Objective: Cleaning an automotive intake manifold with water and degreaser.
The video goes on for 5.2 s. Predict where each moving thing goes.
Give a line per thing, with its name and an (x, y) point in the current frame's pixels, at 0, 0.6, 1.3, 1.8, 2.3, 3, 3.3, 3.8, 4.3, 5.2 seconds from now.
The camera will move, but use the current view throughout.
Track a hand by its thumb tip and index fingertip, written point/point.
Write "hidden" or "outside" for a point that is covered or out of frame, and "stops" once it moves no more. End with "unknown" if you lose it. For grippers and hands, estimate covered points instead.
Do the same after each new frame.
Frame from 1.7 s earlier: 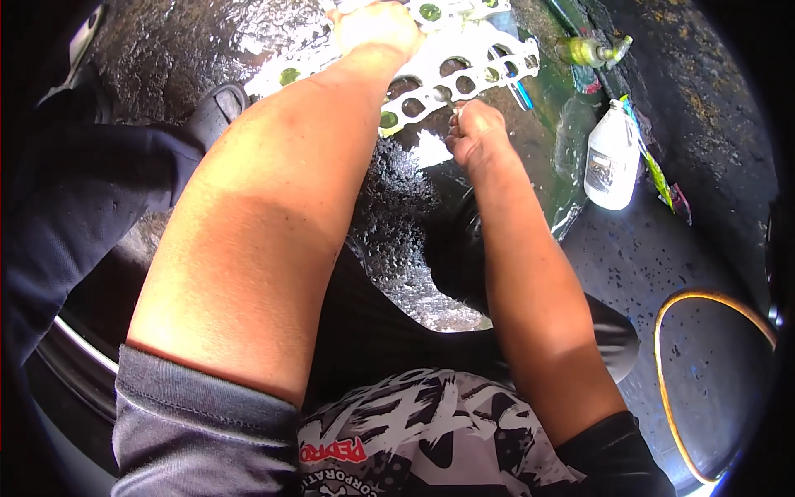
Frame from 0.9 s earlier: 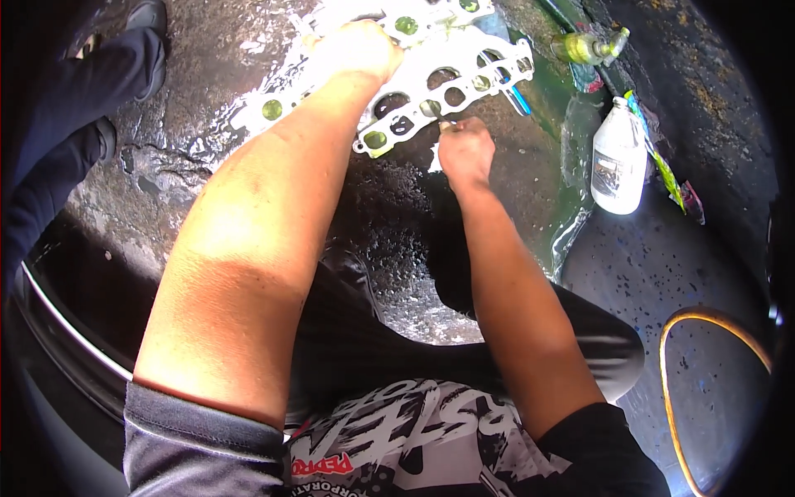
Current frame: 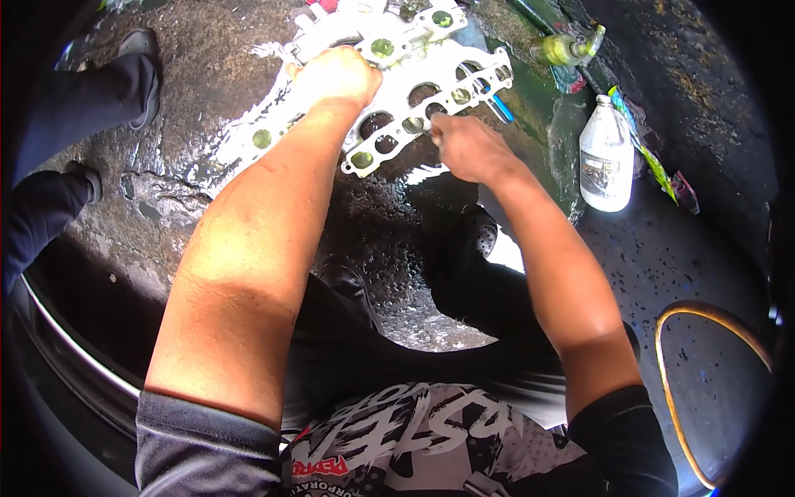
silver aluminum intake manifold: (393, 72) (389, 72) (361, 91) (369, 86) (368, 84) (375, 84) (375, 81) (365, 81) (360, 89) (377, 85)
small dark scrubbing brush: (436, 125) (429, 147) hidden hidden (387, 169) (407, 73) (384, 65) (385, 67) (385, 70) hidden
left hand: (363, 73)/(347, 71) (359, 75)/(344, 70) (244, 118)/(263, 112) (252, 110)/(267, 120) (315, 115)/(292, 114) (346, 98)/(346, 65) (355, 94)/(350, 73) (341, 101)/(335, 78) (328, 108)/(324, 84) (356, 97)/(345, 83)
right hand: (441, 139)/(433, 134) (450, 157)/(440, 149) (377, 180)/(379, 166) (394, 176)/(389, 162) (402, 191)/(397, 181) (422, 99)/(417, 85) (388, 67)/(376, 58) (370, 49)/(362, 47) (388, 86)/(376, 82) (444, 13)/(437, 13)

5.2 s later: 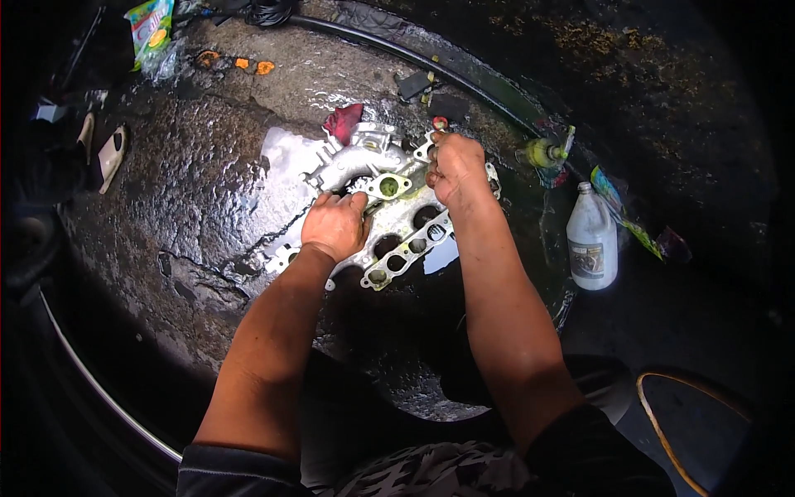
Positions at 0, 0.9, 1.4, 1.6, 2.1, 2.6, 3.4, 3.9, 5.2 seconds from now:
small dark scrubbing brush: hidden (441, 147) (438, 156) (408, 181) hidden hidden hidden hidden hidden
right hand: (437, 141)/(431, 142) (429, 153)/(428, 148) (423, 156)/(424, 149) (396, 182)/(397, 176) (386, 201)/(389, 196) (403, 183)/(402, 180) (407, 178)/(404, 173) (406, 179)/(399, 171) (398, 178)/(392, 170)

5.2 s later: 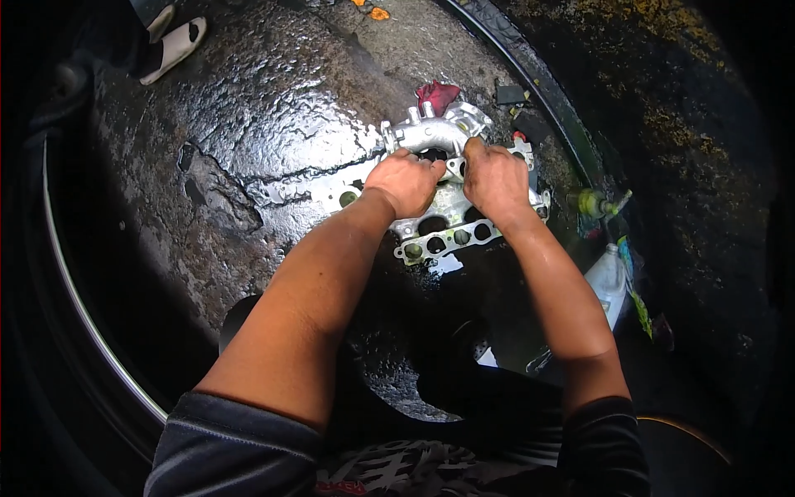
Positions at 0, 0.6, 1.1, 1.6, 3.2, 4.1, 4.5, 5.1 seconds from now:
small dark scrubbing brush: hidden hidden hidden hidden (478, 162) (386, 186) hidden hidden
left hand: (425, 188)/(425, 177) (427, 186)/(427, 176) (435, 172)/(433, 172) (445, 172)/(443, 170) (449, 183)/(438, 167) (449, 182)/(444, 167) (452, 184)/(442, 168) (452, 167)/(451, 163)
right hand: (473, 166)/(471, 156) (479, 160)/(479, 152) (475, 163)/(475, 153) (484, 160)/(485, 153) (483, 158)/(488, 156) (404, 191)/(407, 180) (354, 196)/(353, 196) (355, 187)/(357, 192)

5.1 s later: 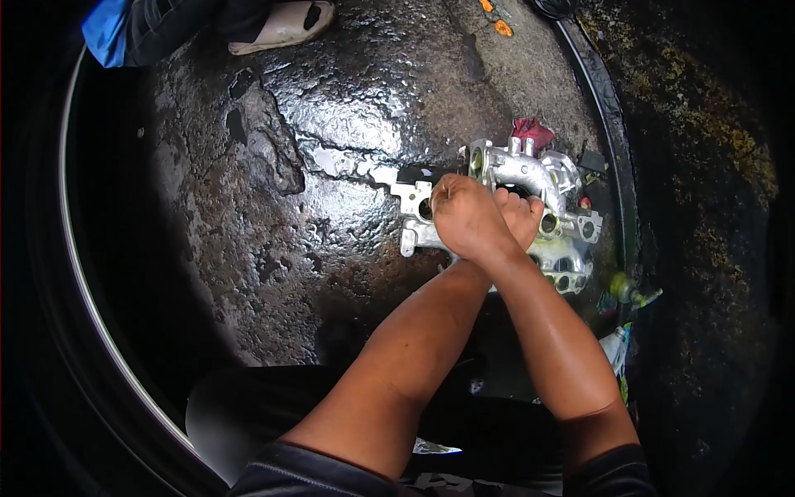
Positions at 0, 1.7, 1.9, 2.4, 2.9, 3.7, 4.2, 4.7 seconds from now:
right hand: (440, 200)/(437, 205) (423, 194)/(418, 197) (419, 195)/(416, 190) (418, 208)/(418, 212) (448, 214)/(449, 205) (439, 211)/(436, 200) (439, 224)/(436, 216) (434, 219)/(432, 212)

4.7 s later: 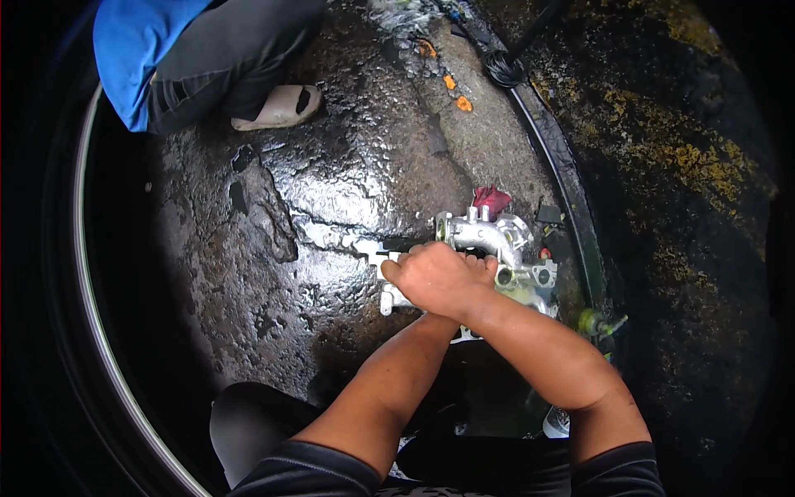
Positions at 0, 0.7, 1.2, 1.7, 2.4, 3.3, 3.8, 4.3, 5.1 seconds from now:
green degreaser spray bottle: (594, 324) (594, 324) (594, 324) (594, 324) (592, 314) (527, 346) (519, 326) (493, 330) (463, 335)
left hand: (493, 270)/(486, 268) (489, 277)/(487, 263) (486, 278)/(482, 260) (488, 281)/(480, 258) (505, 283)/(479, 246) (506, 249)/(485, 246) (440, 236)/(431, 229) (367, 212)/(382, 226) (380, 219)/(393, 231)
right hand: (413, 277)/(412, 271) (404, 271)/(402, 263) (391, 266)/(390, 264) (406, 270)/(409, 266) (597, 316)/(600, 322) (545, 315)/(549, 304) (532, 297)/(533, 287) (498, 298)/(503, 286) (460, 299)/(465, 288)

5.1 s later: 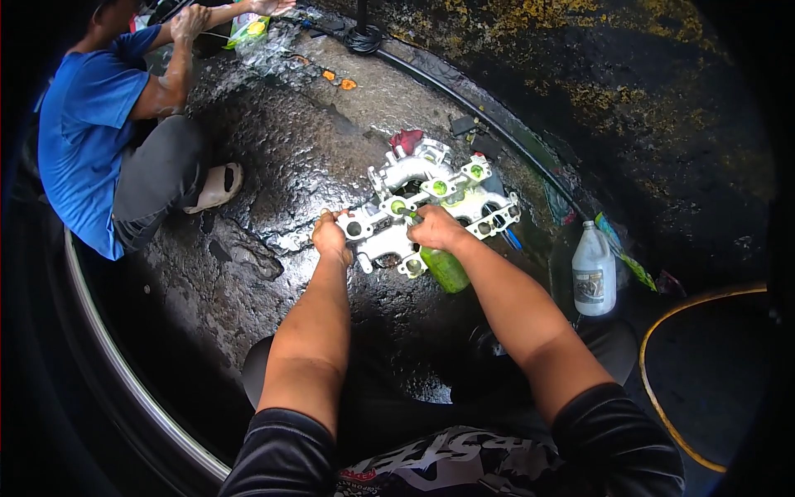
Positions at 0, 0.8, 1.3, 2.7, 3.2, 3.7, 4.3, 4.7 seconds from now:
silver aluminum intake manifold: (425, 211) (423, 207) (428, 213) (434, 185) (405, 174) (409, 196) (416, 204) (435, 134)
green degreaser spray bottle: (441, 263) (399, 280) (464, 275) (494, 283) (464, 263) (479, 278) (487, 293) (496, 273)
left hand: (322, 210)/(336, 213) (330, 213)/(341, 212) (382, 195)/(368, 205) (383, 129)/(383, 134) (373, 132)/(371, 134) (374, 144)/(371, 158) (380, 144)/(366, 160) (441, 120)/(401, 111)
right hand: (412, 232)/(416, 223) (369, 256)/(375, 249) (451, 247)/(455, 234) (496, 253)/(493, 235) (459, 233)/(460, 216) (460, 251)/(453, 242) (474, 268)/(471, 256) (487, 241)/(479, 223)

